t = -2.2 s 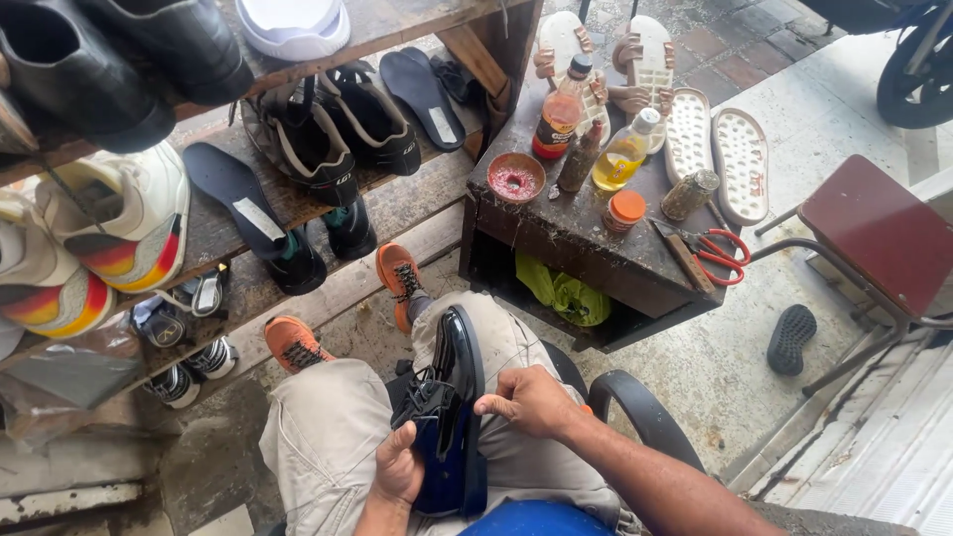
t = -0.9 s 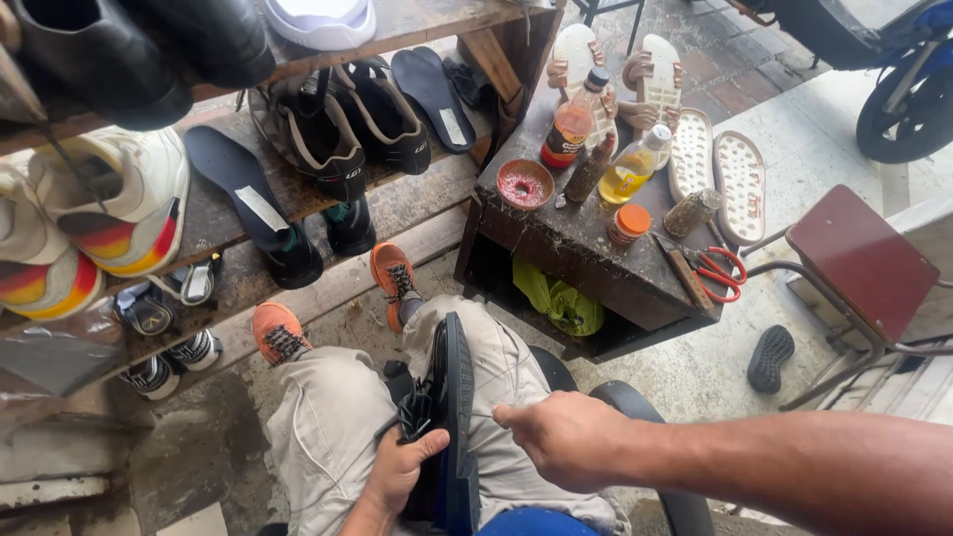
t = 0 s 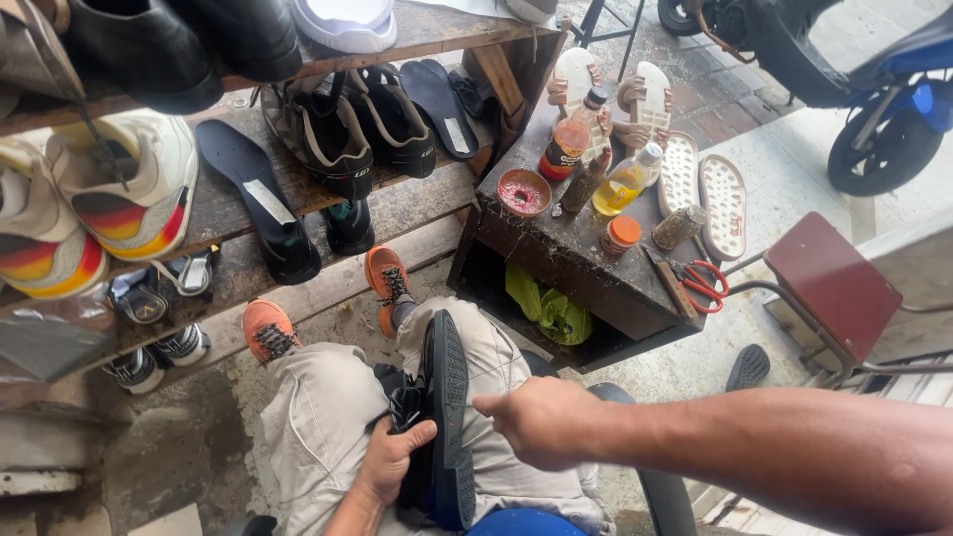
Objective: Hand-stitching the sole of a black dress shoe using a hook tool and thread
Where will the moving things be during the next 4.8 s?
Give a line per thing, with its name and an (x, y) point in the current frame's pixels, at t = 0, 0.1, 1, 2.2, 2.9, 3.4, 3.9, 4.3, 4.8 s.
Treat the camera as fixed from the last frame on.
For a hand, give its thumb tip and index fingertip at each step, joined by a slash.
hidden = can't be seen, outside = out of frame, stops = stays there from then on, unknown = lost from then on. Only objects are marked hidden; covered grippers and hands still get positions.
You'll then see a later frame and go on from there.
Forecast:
black patent dress shoe: (436, 420) (437, 422) (436, 417) (445, 414) (448, 412) (453, 414) (457, 412) (456, 411) (442, 407)
orange-handled hook tool: (479, 405) (480, 405) (482, 402) hidden (539, 393) (553, 399) (544, 401) (538, 402) (530, 404)
thin dark stitching thread: hidden hidden hidden (329, 467) (336, 464) (341, 463) (344, 467) (344, 466) (488, 373)
left hand: (436, 424)/(434, 408) (435, 423)/(434, 407) (432, 427)/(431, 409) (421, 447)/(452, 430) (420, 429)/(457, 421) (442, 438)/(465, 439) (453, 433)/(474, 415) (457, 439)/(475, 410) (401, 421)/(440, 398)
right hand: (517, 418)/(473, 401) (503, 416)/(475, 401) (496, 410)/(494, 408) (491, 387)/(505, 403) (492, 390)/(506, 399) (494, 390)/(488, 409) (494, 383)/(508, 393) (493, 383)/(501, 399) (508, 399)/(477, 395)

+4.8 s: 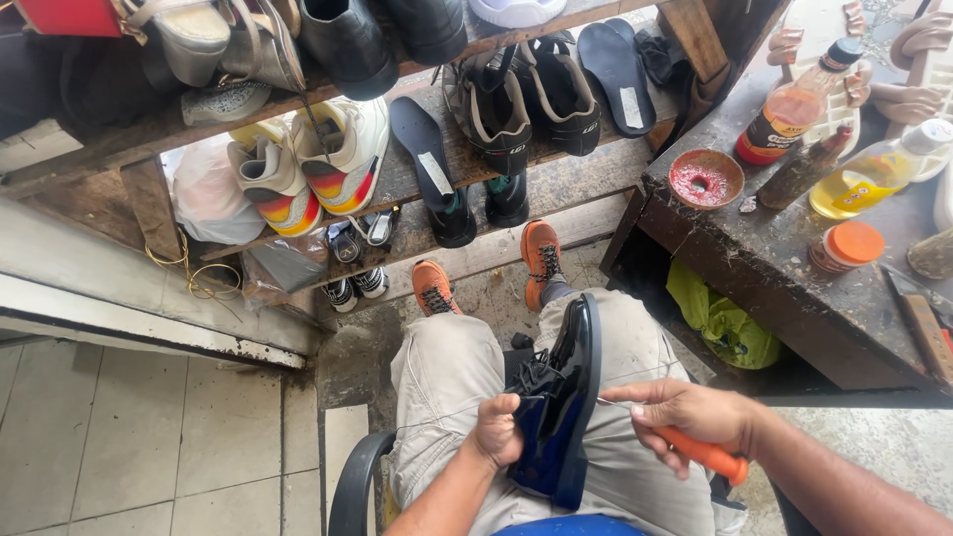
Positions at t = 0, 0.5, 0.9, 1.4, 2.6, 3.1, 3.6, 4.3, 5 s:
orange-handled hook tool: (660, 427) hidden hidden hidden hidden hidden hidden (702, 432) (704, 428)
thin dark stitching thread: (618, 380) (451, 427) (447, 428) (452, 421) (458, 426) hidden hidden hidden (453, 462)
left hand: (518, 401)/(562, 389) (533, 422)/(573, 417) (527, 421)/(567, 407) (566, 433)/(590, 419) (591, 450)/(579, 440) (507, 468)/(499, 420) (408, 479)/(420, 482) (555, 440)/(570, 427) (560, 437)/(581, 419)
right hand: (633, 414)/(601, 398) (617, 414)/(589, 397) (607, 401)/(599, 400) (620, 383)/(610, 402) (619, 387)/(629, 409) (623, 383)/(638, 405) (620, 384)/(632, 407) (614, 385)/(628, 409) (609, 384)/(608, 393)

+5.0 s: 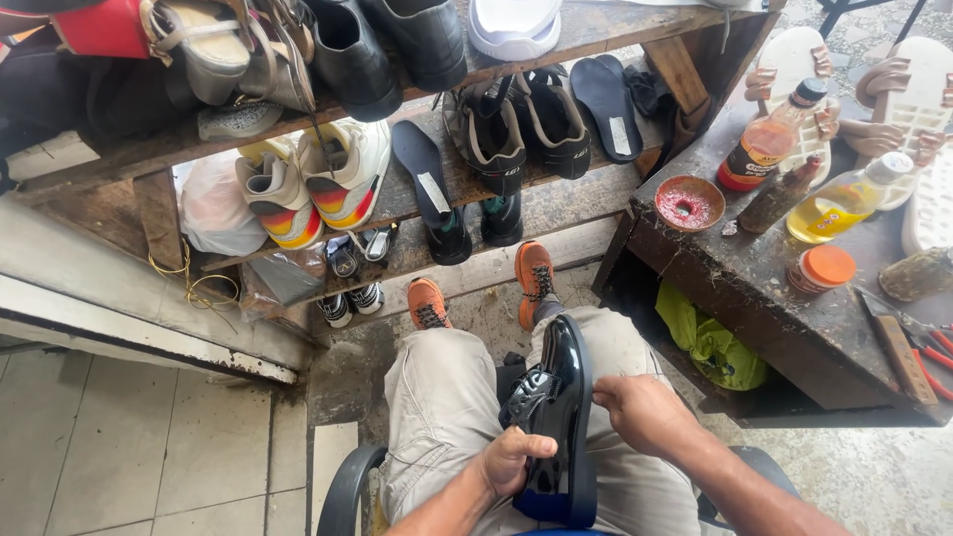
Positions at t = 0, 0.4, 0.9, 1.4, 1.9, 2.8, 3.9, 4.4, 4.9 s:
black patent dress shoe: (555, 417) (544, 419) (531, 426) (531, 429) (527, 412) (527, 401) (515, 387) stops
orange-handled hook tool: (690, 437) (691, 435) (689, 425) (687, 415) (589, 496) stops
thin dark stitching thread: (447, 473) (444, 472) (446, 471) (435, 464) (485, 439) (584, 391) (572, 392) (579, 381) (572, 382)
left hand: (553, 449)/(574, 432) (550, 453)/(568, 445) (545, 435)/(546, 416) (543, 435)/(550, 423) (533, 430)/(533, 417) (517, 445)/(533, 424) (539, 404)/(536, 385) (561, 391)/(559, 392) (552, 388)/(550, 394)
right hand: (600, 395)/(600, 405) (599, 405)/(603, 413) (566, 409)/(591, 415) (566, 412)/(604, 409) (613, 435)/(616, 388) (604, 393)/(619, 381) (591, 392)/(609, 378) (574, 388)/(599, 366) (569, 390)/(591, 370)

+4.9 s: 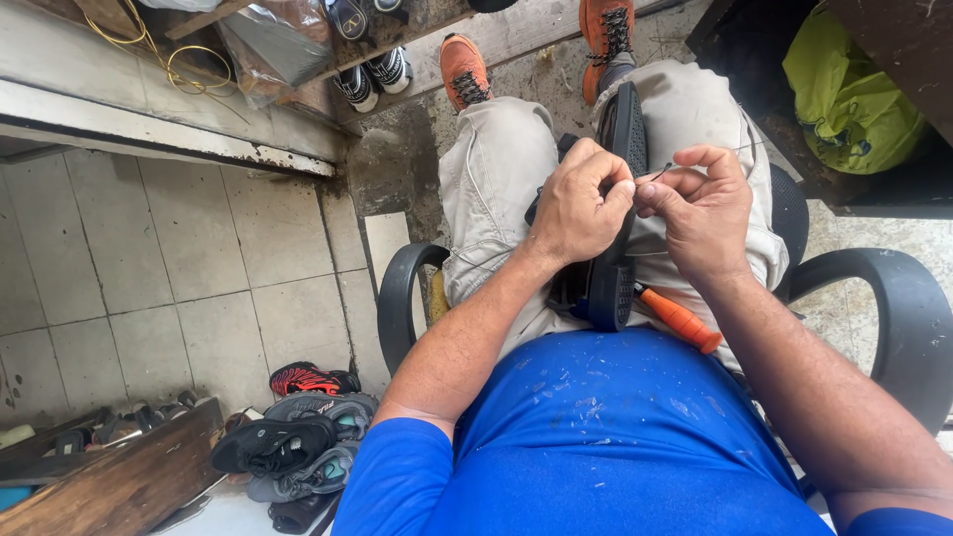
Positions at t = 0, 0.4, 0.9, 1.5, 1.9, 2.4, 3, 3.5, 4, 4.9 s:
black patent dress shoe: (616, 231) (616, 231) (616, 231) (616, 231) (607, 199) (600, 197) (599, 184) (589, 216) stops
thin dark stitching thread: (654, 174) (642, 188) (652, 224) (684, 170) (659, 238) (688, 163) (678, 131) (704, 183) (664, 180) (509, 319)
left hand: (626, 183)/(622, 191) (623, 179)/(620, 189) (581, 284)/(544, 188) (547, 233)/(535, 205) (635, 219)/(635, 149) (628, 223)/(618, 152) (623, 238)/(619, 166) (492, 270)/(483, 261) (484, 242)/(452, 195) (466, 351)/(454, 390)
right hand: (646, 184)/(681, 156) (638, 196)/(668, 164) (653, 246)/(666, 214) (636, 270)/(643, 231) (670, 260)/(676, 234) (665, 305)/(699, 310) (659, 230)/(660, 150) (853, 190)/(874, 173) (778, 153)/(791, 120) (603, 221)/(639, 186)

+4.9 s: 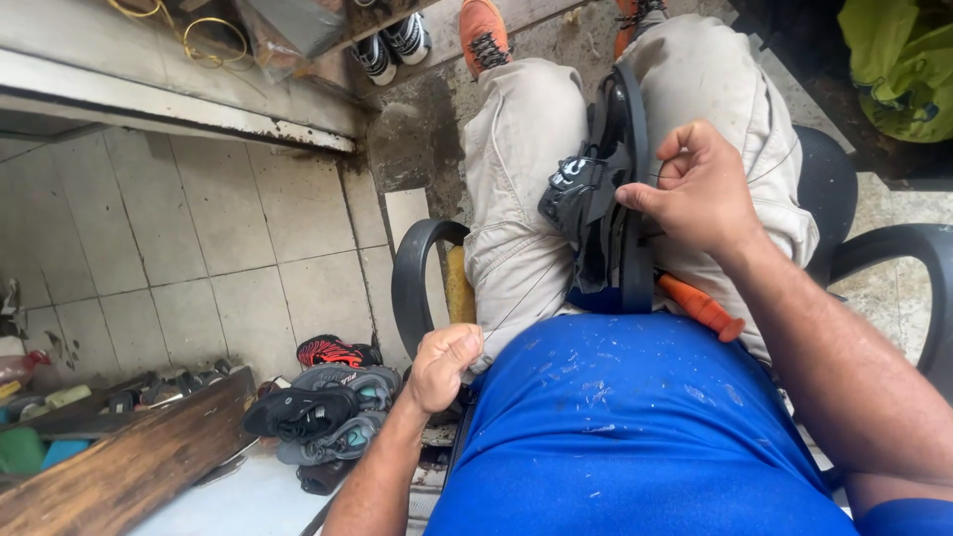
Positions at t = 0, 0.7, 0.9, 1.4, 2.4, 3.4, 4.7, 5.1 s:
black patent dress shoe: (608, 194) (643, 172) (647, 174) (651, 177) (650, 174) (644, 156) stops
orange-handled hook tool: (685, 296) (685, 296) (685, 281) (802, 288) (735, 248) (730, 207) (715, 197) (712, 200)
thin dark stitching thread: (524, 298) (499, 244) (492, 228) (471, 183) stops
left hand: (476, 329)/(464, 367) (664, 223)/(623, 99) (648, 215)/(640, 89) (621, 195)/(634, 107) (628, 196)/(639, 105) (642, 206)/(634, 100) (639, 205)/(631, 103) (634, 204)/(626, 103)
right hand: (622, 196)/(664, 157) (675, 213)/(691, 186) (687, 296)/(700, 272) (824, 318)/(795, 286) (751, 264)/(733, 234) (759, 232)/(732, 207) (761, 223)/(726, 195) (747, 224)/(723, 201)

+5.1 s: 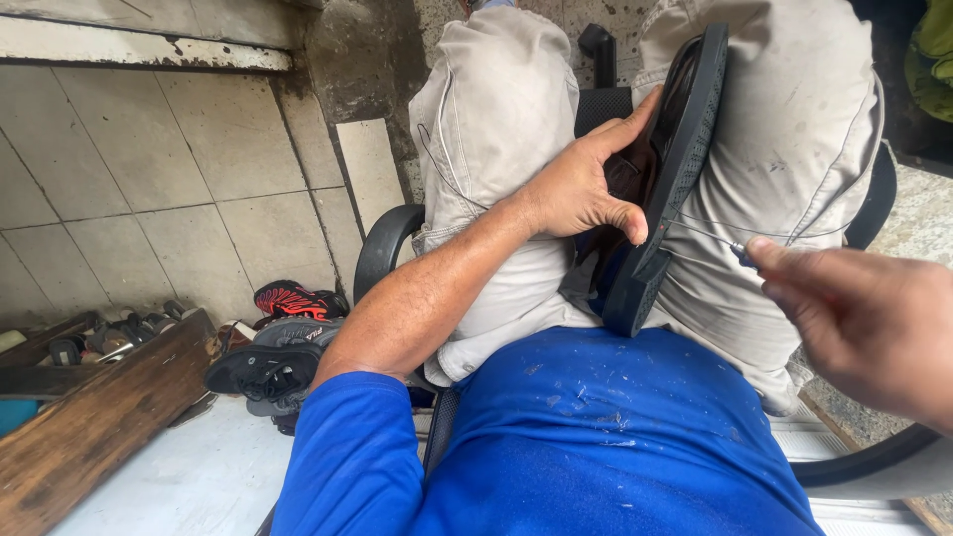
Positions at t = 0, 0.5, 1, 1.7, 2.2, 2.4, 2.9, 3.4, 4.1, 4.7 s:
black patent dress shoe: (666, 182) (666, 182) (667, 178) (665, 176) (664, 177) (663, 181) (665, 177) (667, 190) (613, 249) (583, 280)
orange-handled hook tool: (748, 256) (744, 252) (757, 253) (744, 243) (747, 251) (741, 248) (739, 240) (767, 258) (792, 278) (730, 313)
left hand: (650, 236)/(654, 87) (649, 235)/(653, 88) (653, 236)/(655, 84) (653, 231)/(653, 84) (652, 233)/(653, 85) (651, 233)/(653, 85) (653, 229)/(653, 84) (662, 238)/(656, 88) (571, 277)/(583, 268) (568, 315)/(569, 300)
right hand: (779, 282)/(757, 248) (786, 275)/(754, 245) (774, 277)/(761, 241) (790, 262)/(750, 238) (761, 277)/(748, 243) (768, 273)/(747, 239) (764, 264)/(745, 234) (782, 283)/(765, 233) (797, 314)/(795, 260) (732, 348)/(730, 294)

